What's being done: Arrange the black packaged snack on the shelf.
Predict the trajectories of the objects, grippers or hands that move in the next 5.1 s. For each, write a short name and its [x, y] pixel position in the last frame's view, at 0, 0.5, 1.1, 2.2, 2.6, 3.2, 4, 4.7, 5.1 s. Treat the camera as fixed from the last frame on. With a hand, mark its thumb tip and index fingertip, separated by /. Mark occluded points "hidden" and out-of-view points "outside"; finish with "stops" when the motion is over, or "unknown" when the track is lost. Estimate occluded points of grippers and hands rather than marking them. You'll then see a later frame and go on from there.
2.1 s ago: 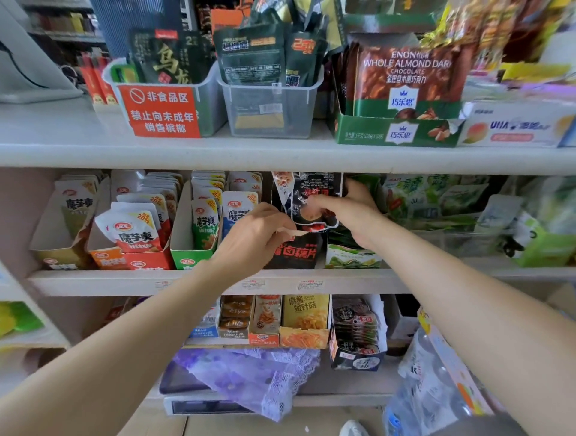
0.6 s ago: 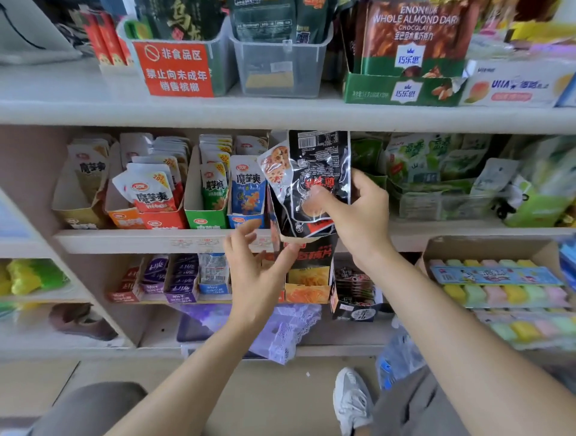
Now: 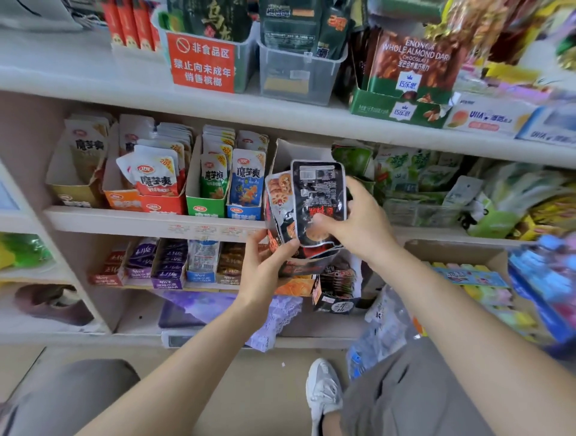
black cardboard snack display box: [301, 256] [305, 221] [306, 230] [317, 223] [313, 220] [312, 224] [308, 241] [297, 242] [295, 243]
bunch of black snack packets: [311, 205] [302, 221] [307, 249] [312, 245] [309, 247] [315, 251] [308, 209] [297, 192] [297, 192]
left hand: [297, 241]/[278, 229] [295, 257]/[276, 232] [311, 267]/[276, 234] [299, 250]/[287, 233] [298, 250]/[292, 236] [299, 252]/[296, 237] [295, 224]/[293, 230] [296, 224]/[285, 227] [285, 221]/[268, 213]
right hand: [311, 216]/[329, 180] [297, 224]/[311, 179] [296, 238]/[292, 212] [298, 235]/[309, 222] [296, 238]/[302, 217] [307, 241]/[303, 227] [302, 178]/[308, 165] [309, 215]/[310, 153] [315, 216]/[325, 200]

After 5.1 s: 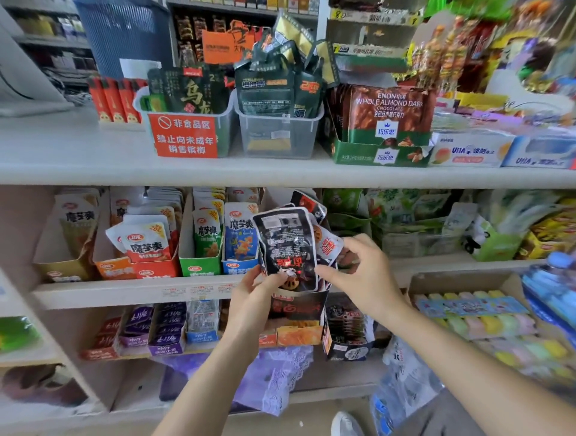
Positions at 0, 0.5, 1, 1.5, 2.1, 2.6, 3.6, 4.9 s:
bunch of black snack packets: [292, 247] [291, 249] [293, 271] [293, 271] [300, 261] [302, 271] [304, 261] [283, 254]
black lotus root snack packet: [288, 247] [288, 243] [315, 214] [307, 237] [289, 252] [288, 264] [289, 258] hidden
black lotus root snack packet: hidden hidden hidden hidden hidden hidden [381, 241] [306, 259]
left hand: [284, 274]/[265, 264] [285, 265]/[265, 245] [276, 262]/[264, 250] [273, 265]/[267, 254] [286, 273]/[265, 252] [285, 264]/[265, 256] [287, 264]/[266, 253] [282, 274]/[262, 254]
right hand: [315, 266]/[323, 247] [291, 242]/[298, 222] [343, 200]/[342, 207] [340, 258]/[319, 240] [328, 235]/[327, 221] [311, 250]/[300, 237] [423, 238]/[424, 232] [300, 224]/[283, 214]

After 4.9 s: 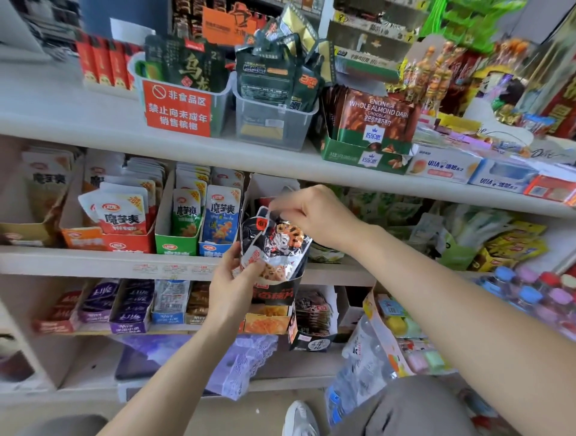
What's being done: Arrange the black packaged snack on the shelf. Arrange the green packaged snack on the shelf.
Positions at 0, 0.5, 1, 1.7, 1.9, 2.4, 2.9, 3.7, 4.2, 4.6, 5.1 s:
black cardboard snack display box: [274, 283] [276, 284] [274, 282] [275, 284] [272, 274] [273, 258] [275, 238] [275, 243] stops
bunch of black snack packets: [263, 241] [259, 235] [252, 234] [255, 236] [260, 210] stops
black lotus root snack packet: [283, 250] [286, 247] [281, 240] [277, 245] [282, 236] [282, 214] stops
green rabbit snack packet: hidden hidden hidden hidden hidden hidden [326, 235] [327, 238] [328, 235] [323, 231] [320, 223]
left hand: [259, 261]/[240, 240] [262, 264]/[245, 245] [259, 253]/[249, 239] [253, 256]/[248, 240] [253, 251]/[244, 240] [275, 250]/[255, 227] [267, 240]/[246, 214] [307, 251]/[307, 234] [303, 267]/[313, 253] stops
right hand: [282, 214]/[266, 203] [291, 239]/[296, 225] [283, 230]/[300, 206] [280, 259]/[265, 223] [291, 265]/[289, 217] [286, 260]/[301, 219] [292, 259]/[294, 232] [346, 232]/[346, 237] [344, 221]/[351, 231] [327, 249]/[322, 230] [322, 233]/[315, 216]

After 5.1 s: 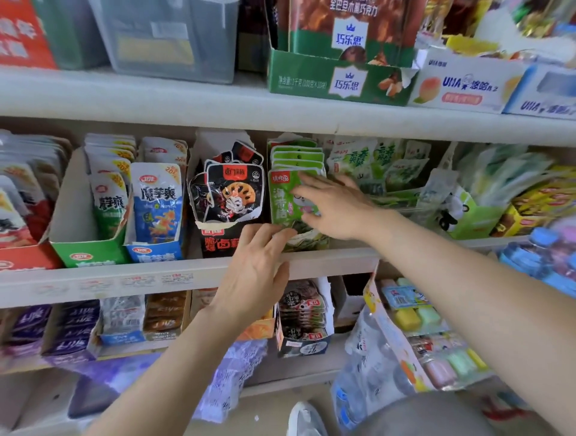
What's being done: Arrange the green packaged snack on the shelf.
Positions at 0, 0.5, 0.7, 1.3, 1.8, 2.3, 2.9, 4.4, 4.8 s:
green rabbit snack packet: [295, 198] [296, 201] [293, 188] [307, 205] [319, 216] [315, 234] [313, 234] [307, 214] [302, 209]
bunch of green rabbit snack packets: [297, 157] [297, 157] [297, 157] [297, 157] [297, 157] [304, 200] [304, 202] [293, 172] [300, 167]
left hand: [276, 263]/[288, 234] [285, 267]/[293, 237] [284, 267]/[291, 236] [299, 259]/[299, 222] [306, 212]/[301, 179] [310, 213]/[305, 187] [304, 221]/[312, 181] [282, 162]/[270, 142] [283, 156]/[280, 151]
right hand: [300, 211]/[289, 189] [308, 222]/[298, 187] [300, 198]/[290, 168] [338, 220]/[313, 198] [385, 219]/[382, 199] [336, 246]/[337, 236] [333, 239]/[321, 226] [332, 200]/[328, 194] [322, 191]/[321, 178]

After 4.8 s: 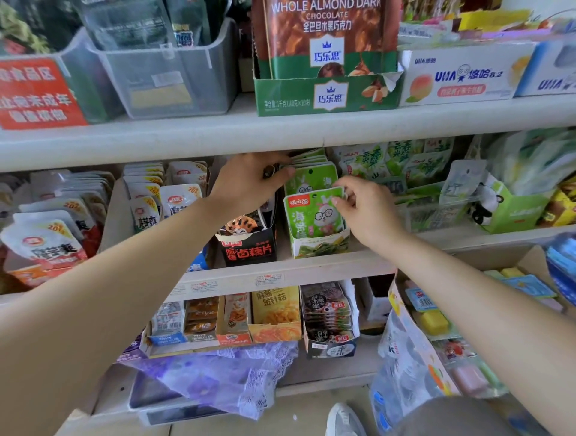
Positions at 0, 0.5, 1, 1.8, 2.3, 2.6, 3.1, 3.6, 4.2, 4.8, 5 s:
green rabbit snack packet: [315, 214] [317, 202] [314, 195] stops
bunch of green rabbit snack packets: [311, 173] [305, 161] stops
green and white panda snack packet: hidden hidden hidden [386, 211] [392, 192] [401, 185] [412, 190] [426, 166] [398, 171] [366, 186] [370, 197]
green snack packet with red logo: hidden hidden hidden hidden hidden hidden hidden [399, 212] [388, 211] [345, 181] [336, 178]
left hand: [290, 166]/[289, 161] [292, 218]/[300, 197] [298, 237]/[282, 241] [340, 233]/[335, 213] [364, 248]/[361, 218] [374, 242]/[364, 204] [378, 231]/[369, 232] [376, 188]/[385, 190] [373, 185]/[361, 180] [365, 185]/[354, 201] [356, 183]/[348, 195]
right hand: [333, 195]/[332, 183] [334, 179]/[333, 163] [355, 199]/[350, 185] [402, 210]/[395, 191] [422, 200]/[419, 198] [432, 203]/[432, 201] [450, 205]/[449, 204] [446, 189]/[447, 187] [406, 201]/[414, 196] [378, 219]/[371, 195] [381, 202]/[395, 168]

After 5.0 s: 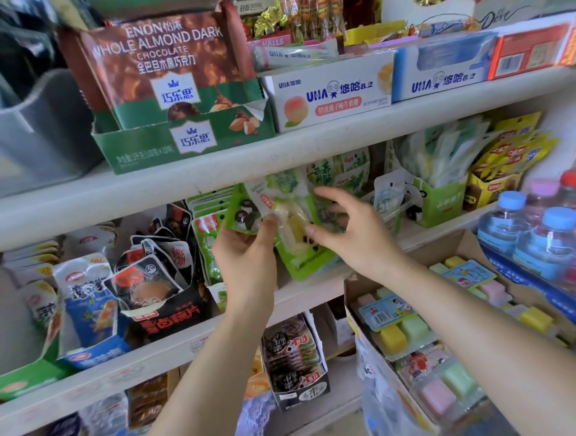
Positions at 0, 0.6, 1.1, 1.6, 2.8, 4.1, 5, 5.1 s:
green and white panda snack packet: [292, 225] [342, 205] [353, 222] [342, 247] [257, 241] [271, 228] [316, 227] [319, 220]
green snack packet with red logo: [250, 214] [277, 221] [270, 234] [274, 261] [230, 258] [239, 243] [291, 213] [289, 206]
green and white bamboo shoot snack packet: hidden hidden hidden hidden [326, 239] [336, 225] [349, 216] [345, 218]
left hand: [274, 214]/[267, 229] [271, 219]/[263, 222] [262, 230]/[220, 223] [272, 270]/[249, 261] [263, 254]/[246, 250] [269, 237]/[253, 236] [297, 230]/[277, 217] [309, 230]/[297, 222]
right hand: [305, 228]/[312, 189] [357, 199]/[364, 196] [365, 226]/[360, 217] [347, 256]/[341, 243] [342, 221]/[339, 210] [345, 212]/[344, 209] [364, 206]/[371, 208] [360, 213]/[366, 211]

